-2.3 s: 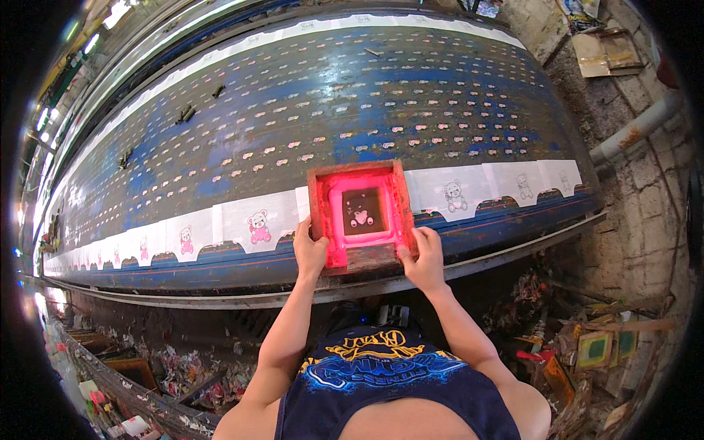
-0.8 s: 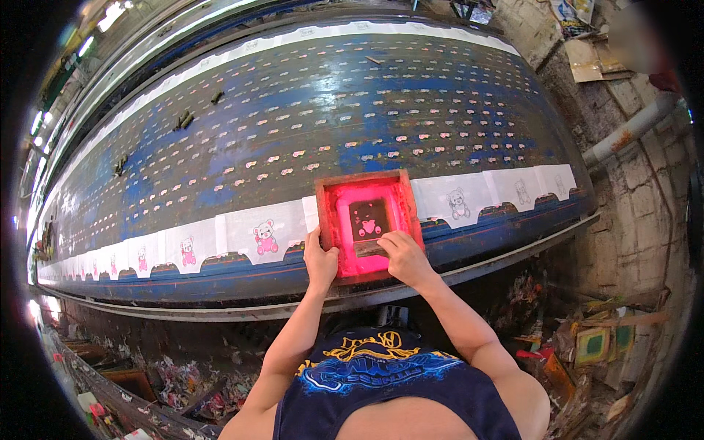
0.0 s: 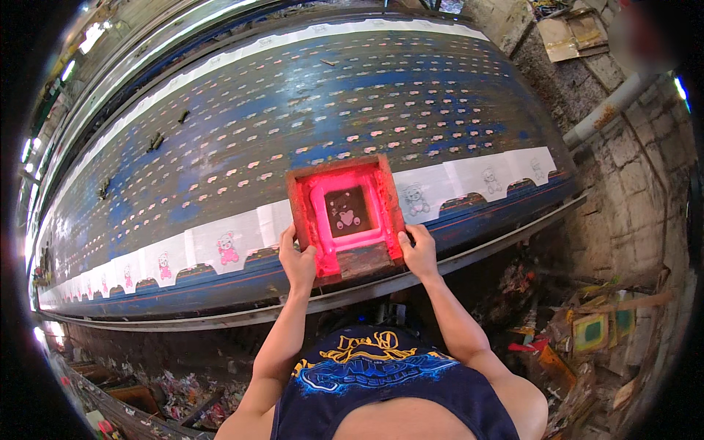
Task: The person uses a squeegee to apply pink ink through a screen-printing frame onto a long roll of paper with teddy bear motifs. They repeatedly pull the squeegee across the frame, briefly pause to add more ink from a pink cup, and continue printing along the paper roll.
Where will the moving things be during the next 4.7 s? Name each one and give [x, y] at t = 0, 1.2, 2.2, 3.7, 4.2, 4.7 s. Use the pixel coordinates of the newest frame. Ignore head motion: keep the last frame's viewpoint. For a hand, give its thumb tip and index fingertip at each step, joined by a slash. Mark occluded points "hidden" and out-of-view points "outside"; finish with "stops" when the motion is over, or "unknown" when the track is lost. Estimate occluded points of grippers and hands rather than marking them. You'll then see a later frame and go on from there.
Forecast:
wooden screen-printing frame with pink ink: [347, 219] [408, 208] [410, 209] [474, 186] [480, 188] [478, 190]
small wooden squeegee: [362, 260] [427, 240] [409, 195] [485, 220] stops
left hand: [309, 247]/[297, 224] [375, 231]/[361, 211] [379, 235]/[364, 213] [447, 209]/[437, 188] [456, 211]/[444, 191] [455, 212]/[442, 193]
right hand: [399, 233]/[403, 226] [439, 255]/[441, 233] [422, 201]/[417, 195] [507, 197]/[508, 192] [511, 200]/[511, 196] [507, 229]/[506, 214]

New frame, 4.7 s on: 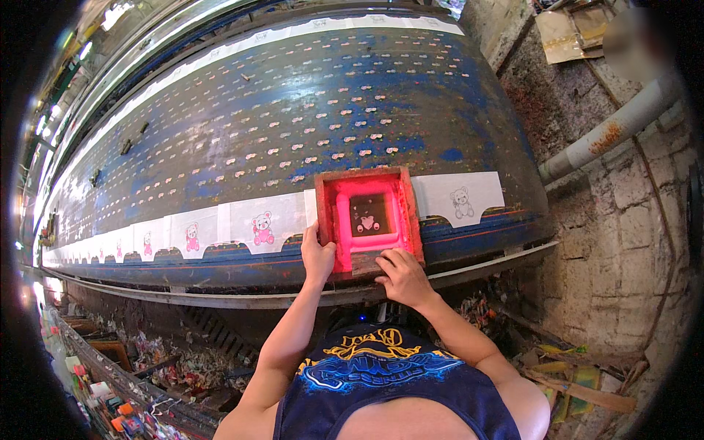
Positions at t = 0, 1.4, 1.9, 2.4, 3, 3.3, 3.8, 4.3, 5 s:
wooden screen-printing frame with pink ink: [368, 222] [369, 222] [371, 220] [452, 209] stops
small wooden squeegee: [371, 262] [370, 252] [379, 259] [461, 245] [468, 243] [464, 242] [454, 184] [463, 232] [462, 245]
left hand: [329, 244]/[318, 221] [331, 243]/[321, 220] [335, 242]/[327, 217] [415, 229]/[407, 205] [416, 231]/[409, 208] [414, 231]/[407, 207] [420, 232]/[410, 209] stops
right hand: [381, 278]/[381, 260] [386, 260]/[381, 248] [419, 238]/[427, 233] [488, 227]/[492, 221] [485, 242]/[495, 223] [474, 249]/[470, 237] [465, 184]/[460, 179] [476, 237]/[470, 229] [491, 227]/[494, 223]

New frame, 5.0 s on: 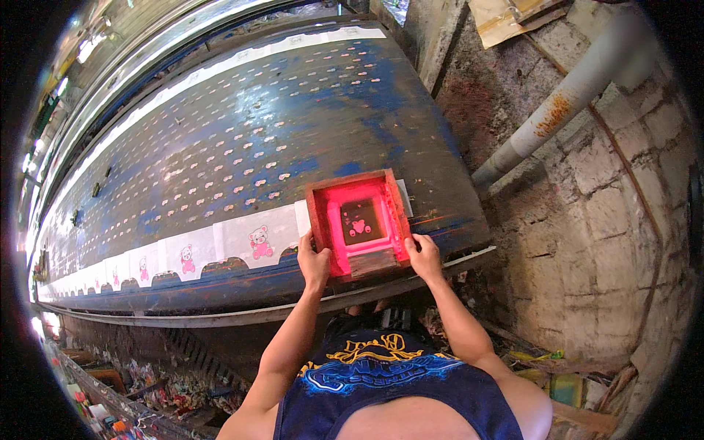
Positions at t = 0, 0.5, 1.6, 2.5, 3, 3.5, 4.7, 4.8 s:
wooden screen-printing frame with pink ink: [359, 225] [432, 207] [460, 178] [415, 206] [386, 84] [391, 34] [352, 1] [351, 1]
small wooden squeegee: [372, 262] [443, 247] [486, 204] [453, 193] [420, 86] [415, 44] [373, 2] [372, 1]
left hand: [325, 250]/[314, 228] [394, 233]/[385, 208] [446, 225]/[422, 212] [451, 248]/[430, 268] [410, 121]/[387, 125] [388, 55]/[370, 49] [363, 13]/[350, 14] [363, 12]/[350, 13]
right hand: [405, 240]/[413, 235] [473, 232]/[480, 222] [498, 180]/[496, 165] [437, 166]/[418, 157] [414, 68]/[402, 60] [418, 34]/[417, 30] outside outside

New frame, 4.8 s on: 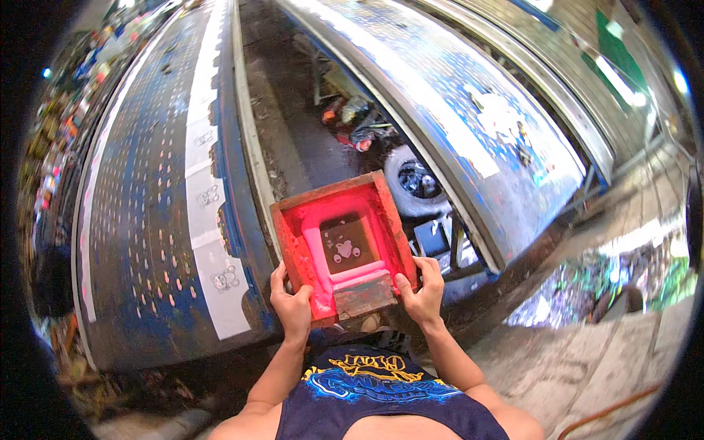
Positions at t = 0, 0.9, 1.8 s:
wooden screen-printing frame with pink ink: [344, 249] [230, 298] [229, 293]
small wooden squeegee: [364, 298] [275, 294] [262, 276]
left hand: [306, 286]/[288, 260] [256, 341]/[234, 352] [261, 324]/[243, 342]
right hand: [399, 275]/[411, 259] [264, 262]/[253, 240] [244, 253]/[232, 241]

